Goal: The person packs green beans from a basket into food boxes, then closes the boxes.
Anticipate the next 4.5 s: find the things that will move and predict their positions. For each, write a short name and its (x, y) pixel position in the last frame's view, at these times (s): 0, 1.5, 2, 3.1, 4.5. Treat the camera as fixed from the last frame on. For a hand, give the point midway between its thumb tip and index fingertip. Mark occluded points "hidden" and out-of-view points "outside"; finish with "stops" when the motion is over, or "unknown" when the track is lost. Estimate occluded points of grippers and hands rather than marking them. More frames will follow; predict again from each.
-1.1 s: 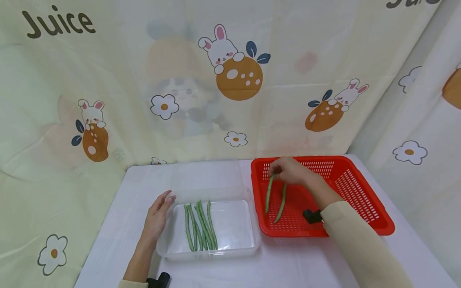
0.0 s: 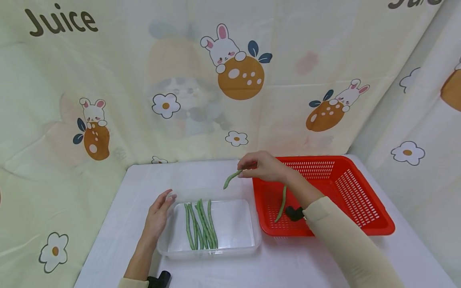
green bean: (230, 178) (195, 205) (194, 215) (194, 225) hidden
right hand: (246, 173) (205, 195) (205, 205) (204, 202) (235, 175)

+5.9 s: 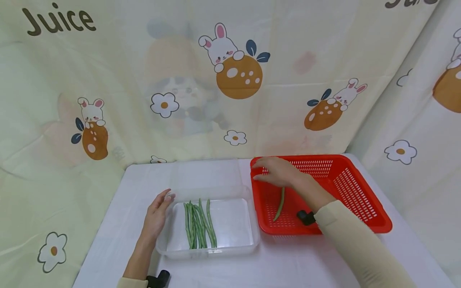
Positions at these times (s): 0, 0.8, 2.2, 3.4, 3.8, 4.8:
green bean: (282, 202) (282, 202) (280, 202) (273, 197) (268, 189) (243, 177)
right hand: (261, 174) (272, 175) (285, 189) (285, 186) (281, 178) (257, 168)

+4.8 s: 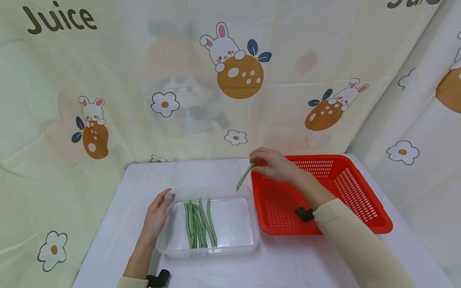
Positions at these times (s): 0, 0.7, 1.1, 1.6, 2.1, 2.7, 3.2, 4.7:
green bean: (244, 177) (221, 186) (211, 188) (201, 192) (195, 202) (200, 218) (202, 221) hidden
right hand: (258, 168) (235, 173) (224, 176) (214, 181) (207, 189) (209, 205) (211, 208) (228, 151)

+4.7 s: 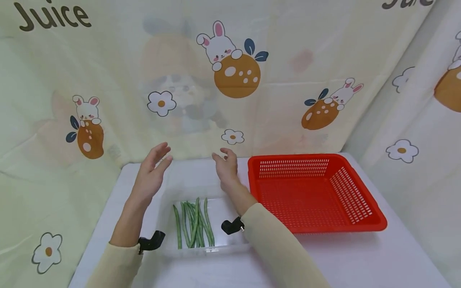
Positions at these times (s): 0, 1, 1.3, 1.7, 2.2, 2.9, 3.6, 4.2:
translucent plastic box lid: (196, 177) (196, 177) (200, 175) (197, 172) (194, 168) (183, 153) (172, 143) (184, 161)
left hand: (179, 150) (185, 172) (184, 171) (179, 168) (175, 167) (162, 158) (139, 148) (156, 152)
right hand: (225, 151) (231, 164) (229, 164) (231, 159) (230, 158) (223, 141) (222, 127) (231, 129)

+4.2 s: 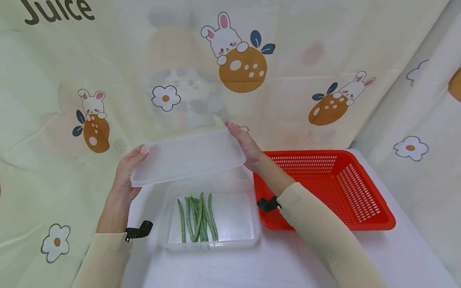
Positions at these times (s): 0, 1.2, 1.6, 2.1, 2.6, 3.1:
translucent plastic box lid: (188, 157) (198, 188) (201, 196) (205, 205) (208, 210) (209, 211)
left hand: (160, 148) (169, 166) (172, 172) (177, 179) (181, 184) (181, 185)
right hand: (235, 125) (236, 158) (238, 166) (241, 174) (244, 176) (245, 178)

